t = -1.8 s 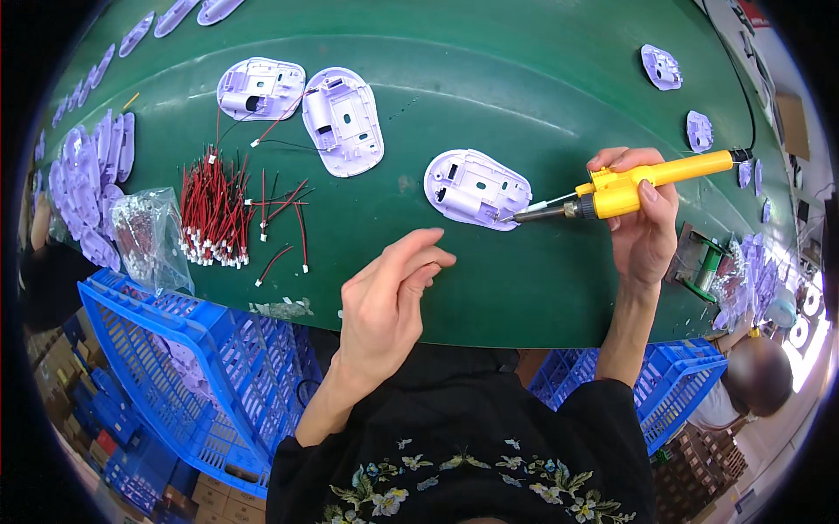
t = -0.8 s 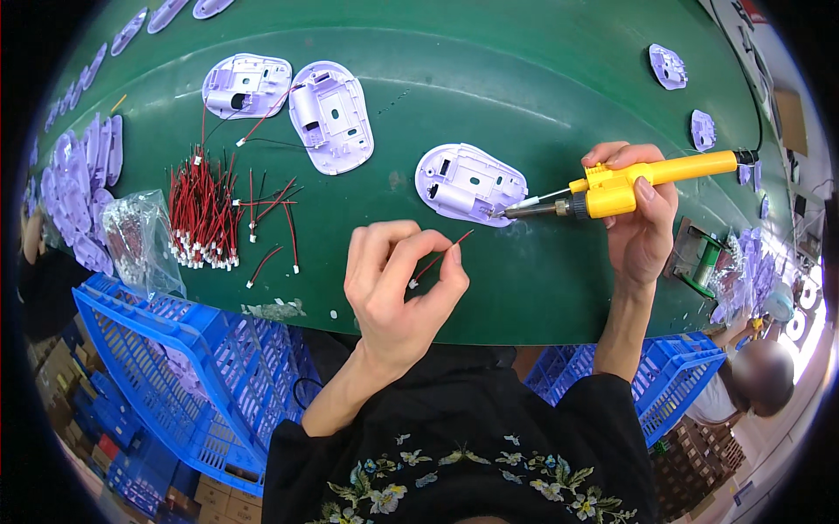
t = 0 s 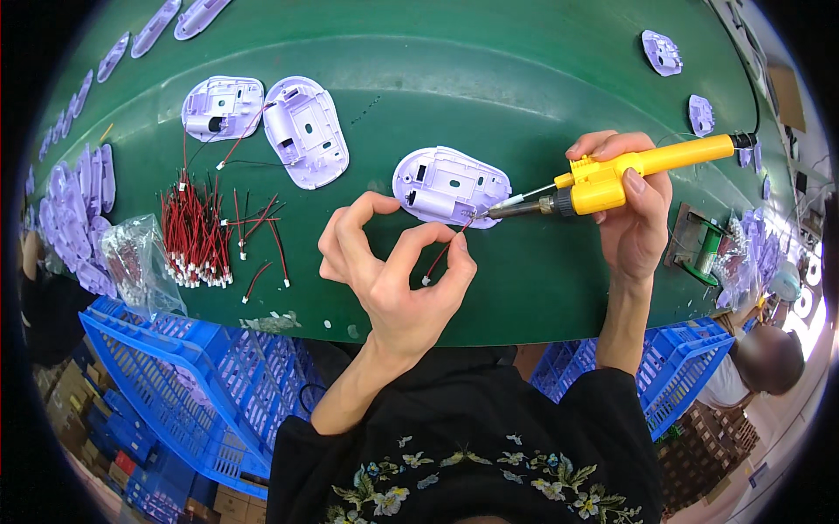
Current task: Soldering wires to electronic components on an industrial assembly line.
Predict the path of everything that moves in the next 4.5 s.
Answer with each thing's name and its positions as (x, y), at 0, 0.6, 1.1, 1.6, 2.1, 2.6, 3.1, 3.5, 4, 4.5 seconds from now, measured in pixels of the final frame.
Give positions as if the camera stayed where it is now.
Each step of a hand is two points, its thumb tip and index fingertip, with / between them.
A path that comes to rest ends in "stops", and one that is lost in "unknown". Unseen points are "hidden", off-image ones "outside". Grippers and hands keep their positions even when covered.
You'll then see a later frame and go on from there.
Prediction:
yellow soldering iron: (611, 181) (628, 183) (682, 117) (582, 84) (538, 85) (548, 92) (537, 89) stops
lavender plastic housing: (451, 187) (451, 187) (454, 185) (443, 196) stops
red and black wire with white connector: (443, 250) (444, 248) (440, 251) (398, 265) (371, 244) stops
left hand: (447, 246)/(441, 243) (450, 244)/(444, 240) (451, 239)/(446, 235) (421, 229)/(413, 228) (399, 210)/(392, 209) stops
right hand: (632, 174)/(597, 148) (657, 178)/(617, 149) (735, 108)/(671, 64) (618, 49)/(561, 45) (560, 55)/(519, 59) (570, 59)/(526, 60) (555, 58)/(518, 62) stops

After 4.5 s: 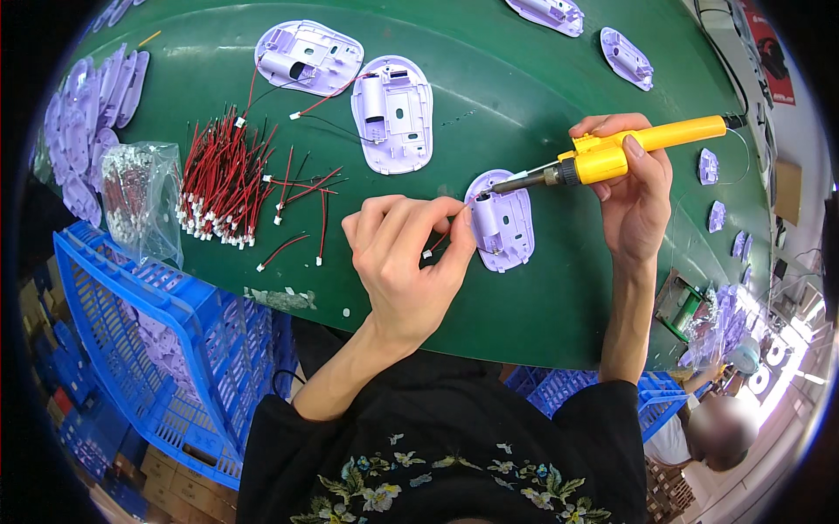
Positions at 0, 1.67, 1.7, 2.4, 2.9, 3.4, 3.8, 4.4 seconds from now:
yellow soldering iron: (608, 156) (703, 258) (704, 259) (706, 271) (699, 263) (709, 266) (699, 263) (679, 268)
lavender plastic housing: (499, 220) (506, 223) (504, 222) (466, 103) stops
red and black wire with white connector: (440, 240) (470, 220) (467, 218) (414, 105) stops
lavender plastic housing: (545, 12) (545, 12) (545, 12) (545, 12) (545, 12) (545, 12) (566, 29) (536, 222)
left hand: (457, 216)/(456, 213) (465, 246)/(460, 217) (461, 251)/(459, 225) (290, 229)/(273, 204) (280, 249)/(271, 243) (252, 247)/(247, 251) (569, 32)/(577, 12) (490, 259)/(497, 246)
right hand: (631, 139)/(600, 126) (723, 277)/(712, 231) (723, 280)/(712, 233) (727, 285)/(717, 248) (721, 269)/(707, 243) (728, 275)/(717, 246) (718, 270)/(707, 240) (706, 268)/(685, 236)

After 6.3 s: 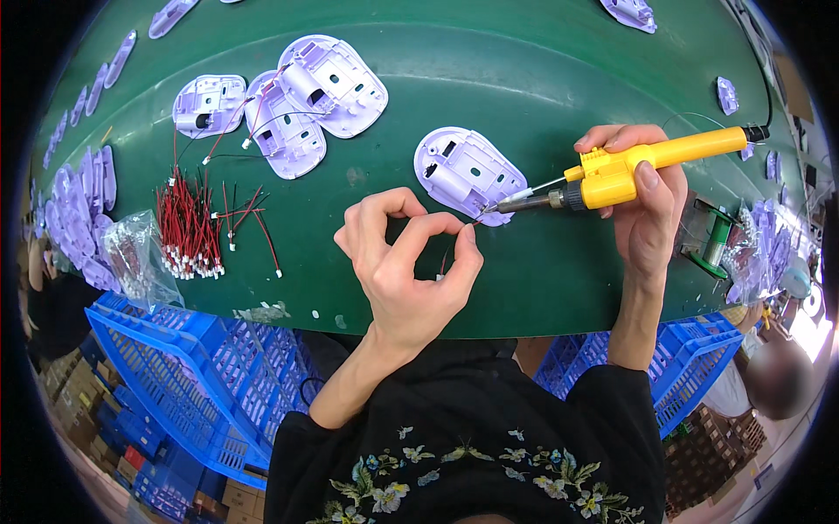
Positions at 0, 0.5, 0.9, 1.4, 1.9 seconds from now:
yellow soldering iron: (616, 174) (619, 174) (638, 171) (641, 172) (649, 169)
lavender plastic housing: (471, 176) (471, 176) (471, 176) (471, 176) (478, 218)
right hand: (643, 165)/(609, 137) (644, 163)/(610, 136) (669, 163)/(630, 134) (674, 162)/(635, 133) (690, 153)/(644, 130)

